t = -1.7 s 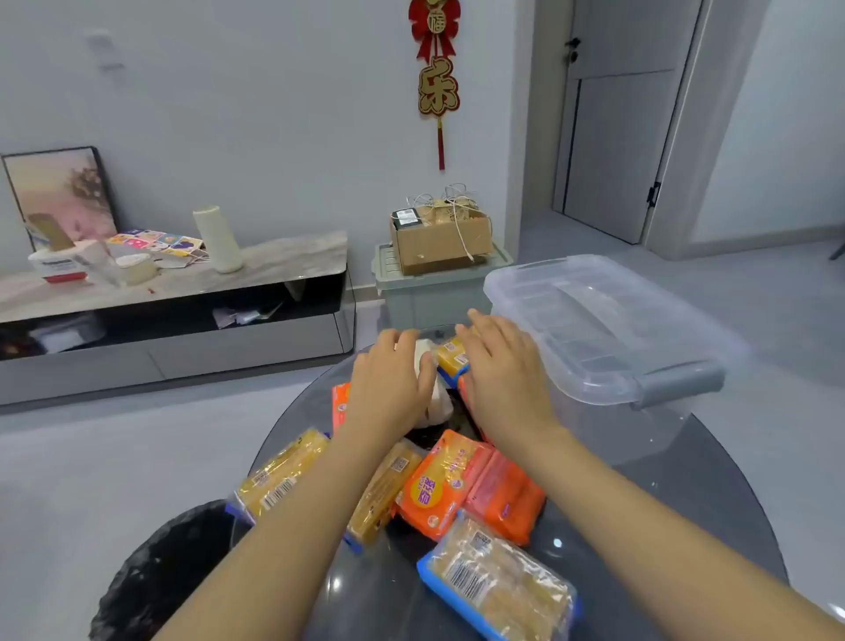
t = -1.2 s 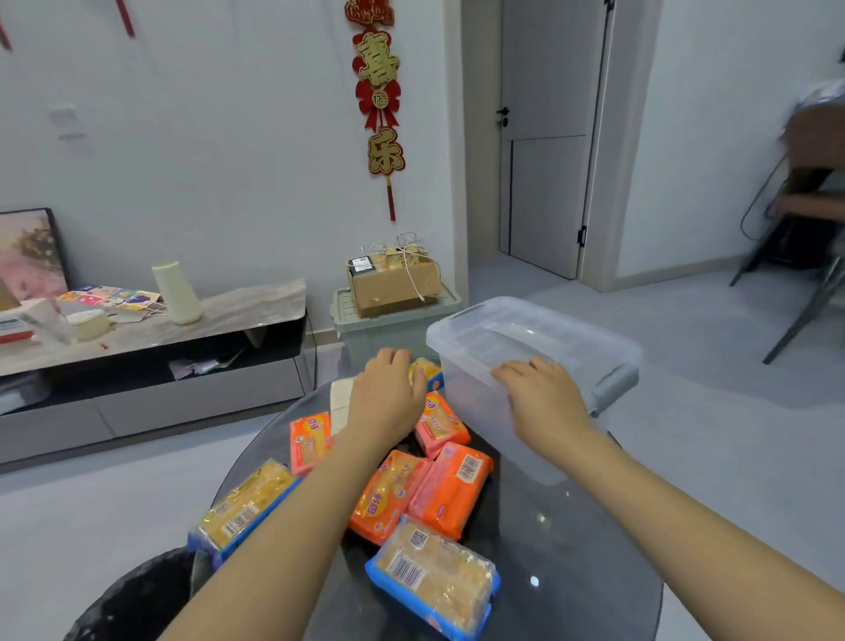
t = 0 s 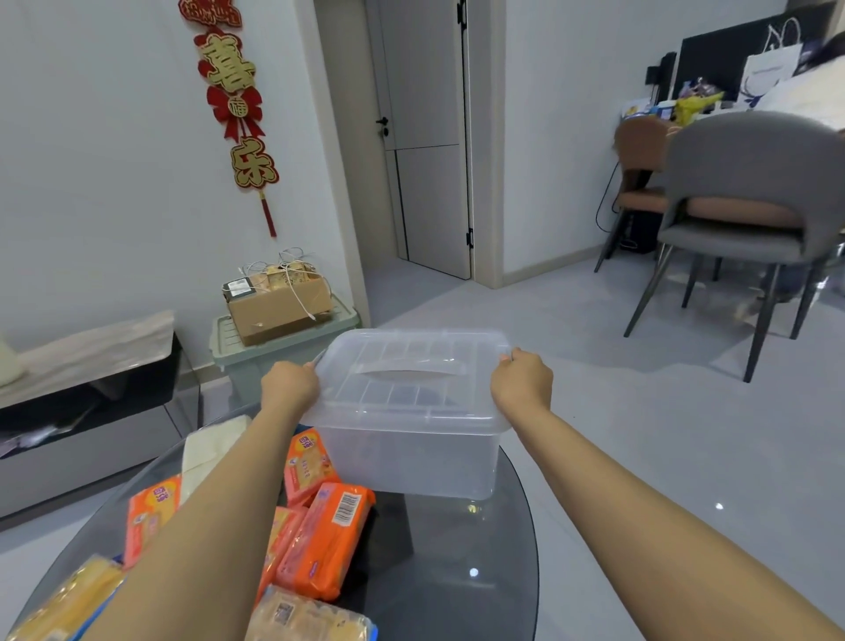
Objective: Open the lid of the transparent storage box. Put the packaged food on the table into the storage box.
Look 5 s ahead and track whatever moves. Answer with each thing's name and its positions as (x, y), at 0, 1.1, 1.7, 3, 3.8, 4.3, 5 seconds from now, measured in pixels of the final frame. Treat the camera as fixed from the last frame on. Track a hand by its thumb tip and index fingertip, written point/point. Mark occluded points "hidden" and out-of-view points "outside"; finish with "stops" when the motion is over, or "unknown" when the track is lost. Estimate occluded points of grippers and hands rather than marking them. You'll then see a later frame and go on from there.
transparent box lid: (412, 375) (397, 343) (283, 429) (449, 589) outside outside outside
tan and blue packet: (310, 621) (310, 621) (310, 621) outside outside (326, 634) (342, 532)
orange packet with barcode: (325, 539) (325, 539) (325, 539) (325, 539) (325, 539) (325, 539) (299, 577)
left hand: (305, 363)/(300, 388) (284, 341)/(298, 344) (92, 487)/(115, 478) outside/(302, 561) outside/(274, 595) outside/(316, 567) (296, 538)/(319, 531)
right hand: (516, 358)/(511, 373) (492, 333)/(496, 342) (405, 410)/(409, 369) (565, 550)/(548, 517) outside outside/(321, 544) (347, 517)/(350, 509)

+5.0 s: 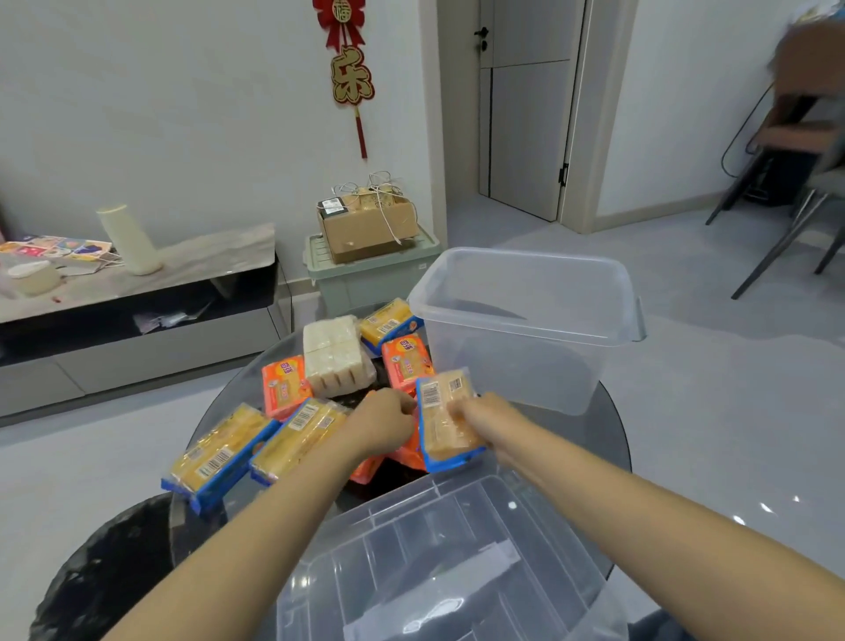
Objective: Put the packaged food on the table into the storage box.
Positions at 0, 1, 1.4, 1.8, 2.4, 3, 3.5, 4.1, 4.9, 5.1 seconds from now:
tan and blue packet: (448, 419) (407, 388) (446, 298) (551, 262) (543, 346) (558, 350) stops
orange packet with barcode: (411, 447) (436, 356) (447, 361) (542, 307) (530, 382) (551, 385) stops
orange packet: (368, 467) (368, 467) (368, 467) (368, 467) (368, 467) (368, 467) (368, 467) (384, 417) (388, 435) (400, 409)
yellow and blue packet: (298, 440) (298, 440) (298, 440) (298, 440) (298, 440) (298, 440) (298, 440) (298, 440) (326, 424) (347, 412)
left hand: (407, 417)/(423, 417) (401, 390)/(400, 371) (440, 283)/(448, 270) (547, 257)/(543, 261) (532, 338)/(519, 338) (563, 293)/(543, 298) (442, 342)/(458, 329) (408, 441)/(382, 401) (343, 424)/(323, 392) (342, 391)/(362, 386)
right hand: (451, 409)/(450, 405) (396, 381)/(431, 348) (443, 284)/(432, 273) (590, 247)/(597, 260) (600, 286)/(594, 276) (585, 286)/(594, 264) (469, 343)/(461, 312) (409, 430)/(399, 420) (399, 406)/(416, 393) (409, 381)/(413, 374)

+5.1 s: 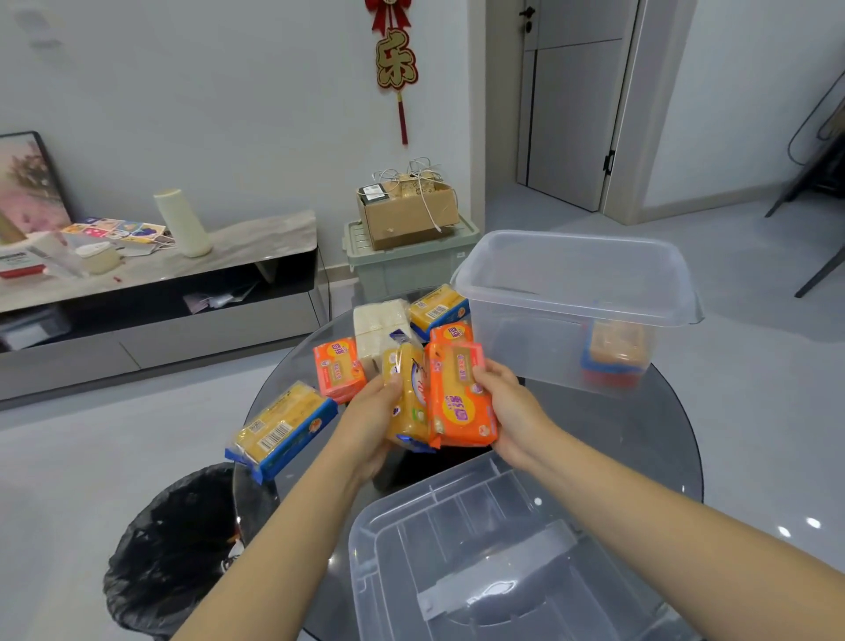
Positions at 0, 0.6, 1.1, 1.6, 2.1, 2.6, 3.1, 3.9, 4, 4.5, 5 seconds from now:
orange packet: (459, 394) (473, 354) (562, 230) (565, 308) (564, 321) stops
yellow and blue packet: (408, 394) (483, 411) (576, 258) (579, 332) (572, 349) (566, 352) stops
orange packet: (452, 336) (452, 336) (452, 336) (452, 336) (452, 336) (452, 336) (455, 351) (450, 385) (455, 385) (421, 386) (429, 377)
left hand: (401, 373)/(419, 370) (474, 340)/(472, 344) (575, 211)/(559, 228) (570, 305)/(555, 310) (574, 307)/(563, 315) (489, 267)/(510, 258) (438, 380)/(445, 359) (450, 396)/(451, 395) (452, 392)/(454, 391) (371, 382)/(336, 368) (355, 358)/(334, 362)
right hand: (467, 366)/(468, 360) (487, 325)/(484, 311) (581, 214)/(571, 216) (612, 277)/(598, 265) (609, 283)/(591, 273) (542, 272)/(520, 258) (475, 376)/(462, 350) (446, 381)/(459, 371) (454, 378)/(466, 364) (420, 390)/(443, 351) (429, 377)/(440, 342)

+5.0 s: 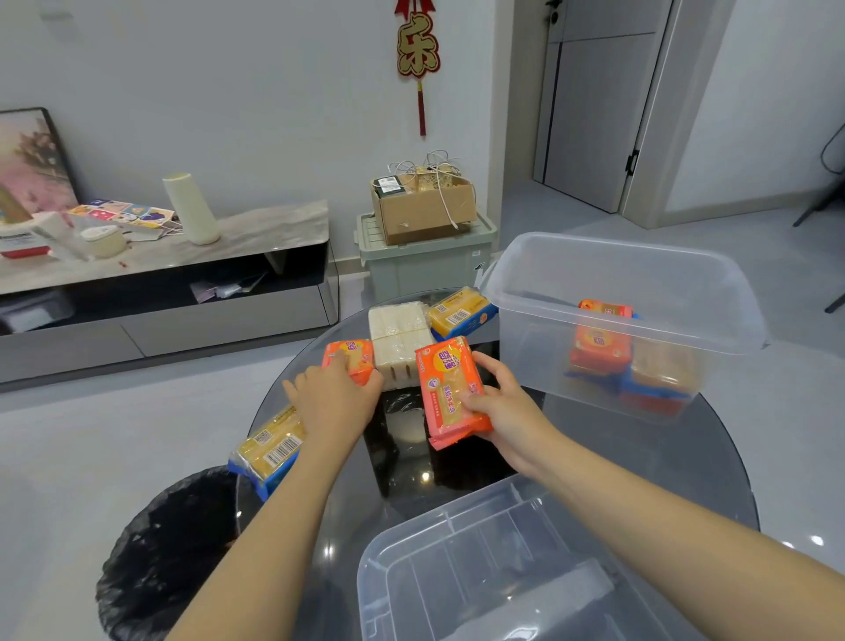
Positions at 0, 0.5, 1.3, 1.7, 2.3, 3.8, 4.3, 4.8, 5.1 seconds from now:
orange packet: (452, 391) (491, 365) (533, 334) (553, 293) (537, 357) stops
orange packet: (349, 361) (460, 350) (534, 271) (562, 260) (546, 318) stops
white wrapped multipack: (400, 340) (400, 340) (400, 340) (400, 340) (400, 340) (394, 314) (603, 246) (666, 297) (666, 316)
left hand: (370, 367)/(347, 368) (496, 385)/(452, 327) (531, 246)/(529, 260) (569, 246)/(554, 261) (542, 301)/(547, 316) (381, 312)/(377, 302) (590, 240)/(573, 248) (661, 296)/(657, 292) (644, 308)/(626, 312)
right hand: (453, 393)/(465, 354) (483, 368)/(481, 330) (558, 254)/(552, 269) (576, 264)/(575, 263) (571, 287)/(564, 303) (404, 320)/(422, 323) (632, 222)/(651, 246) (699, 297)/(705, 304) (713, 322)/(698, 306)

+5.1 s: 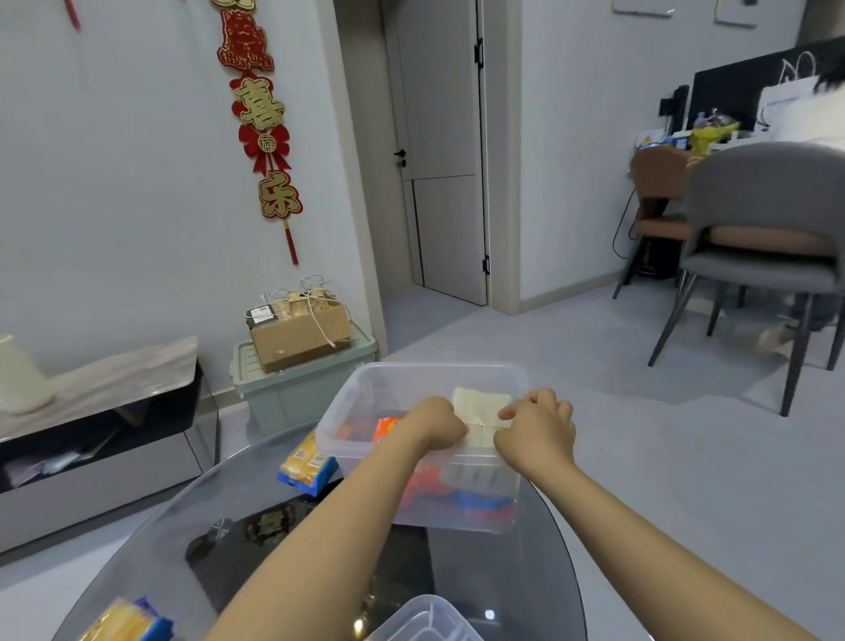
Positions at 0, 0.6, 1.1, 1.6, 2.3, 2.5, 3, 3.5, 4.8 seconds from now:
white wrapped multipack: (481, 426) (475, 445) stops
yellow and blue packet: (309, 463) (308, 460) (307, 458) (303, 474) (221, 577) (209, 605) (256, 570) (293, 505) (400, 409)
yellow and blue packet: (125, 622) (125, 622) (125, 622) (125, 622) (125, 622) outside (196, 622) (289, 570) (386, 440)
left hand: (457, 425)/(449, 428) (305, 451)/(322, 428) (290, 470)/(291, 454) (282, 472)/(281, 482) (174, 568)/(189, 594) outside/(127, 634) (192, 593)/(208, 584) (251, 480)/(308, 493) (399, 396)/(401, 395)
right hand: (509, 429)/(500, 414) (337, 457)/(330, 431) (307, 504)/(303, 468) (311, 507)/(313, 474) (221, 574)/(262, 540) (207, 606)/(253, 553) (258, 573)/(262, 549) (302, 482)/(286, 485) (413, 412)/(422, 408)

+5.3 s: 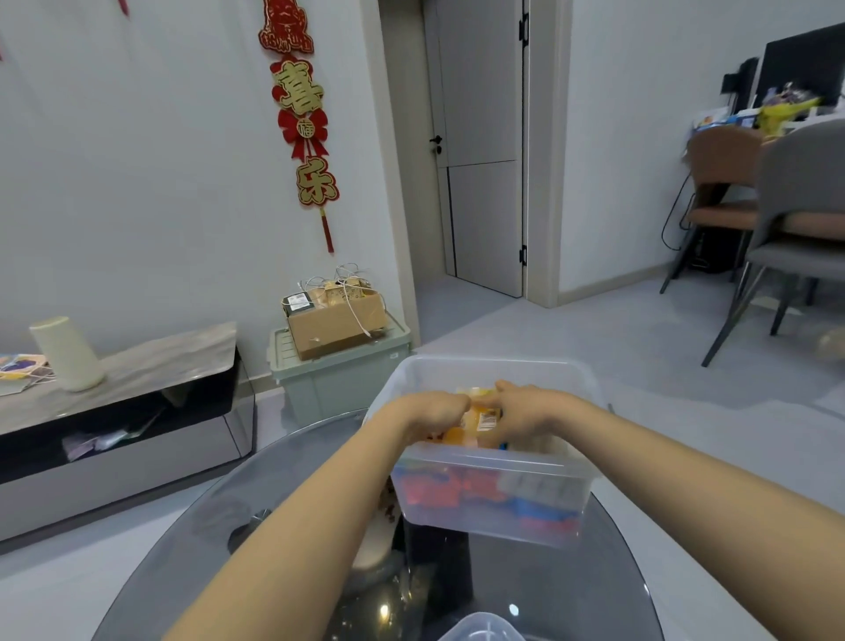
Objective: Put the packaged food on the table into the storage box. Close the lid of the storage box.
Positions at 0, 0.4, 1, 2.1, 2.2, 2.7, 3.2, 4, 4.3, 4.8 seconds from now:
transparent storage box: (491, 449) (491, 449) (488, 445) (308, 512) (317, 531) stops
transparent box lid: (482, 629) (482, 629) (482, 629) (482, 629) (482, 629) outside (380, 509) (339, 351) (346, 415) (346, 422)
yellow and blue packet: (475, 420) (479, 421) (305, 497) stops
yellow and blue packet: (446, 436) (460, 414) (244, 521) stops
left hand: (461, 411)/(460, 424) (460, 415)/(444, 424) (451, 419)/(435, 458) (307, 595)/(309, 532) outside/(323, 598) outside outside/(158, 550) (125, 370)/(130, 355) (179, 520)/(178, 490) (206, 519)/(190, 490)
right hand: (472, 440)/(469, 399) (478, 437)/(471, 414) (478, 441)/(488, 457) (361, 606)/(342, 552) outside/(376, 627) outside/(473, 640) (464, 524)/(499, 452) (407, 305)/(427, 328) (405, 421)/(413, 399) (420, 443)/(414, 416)

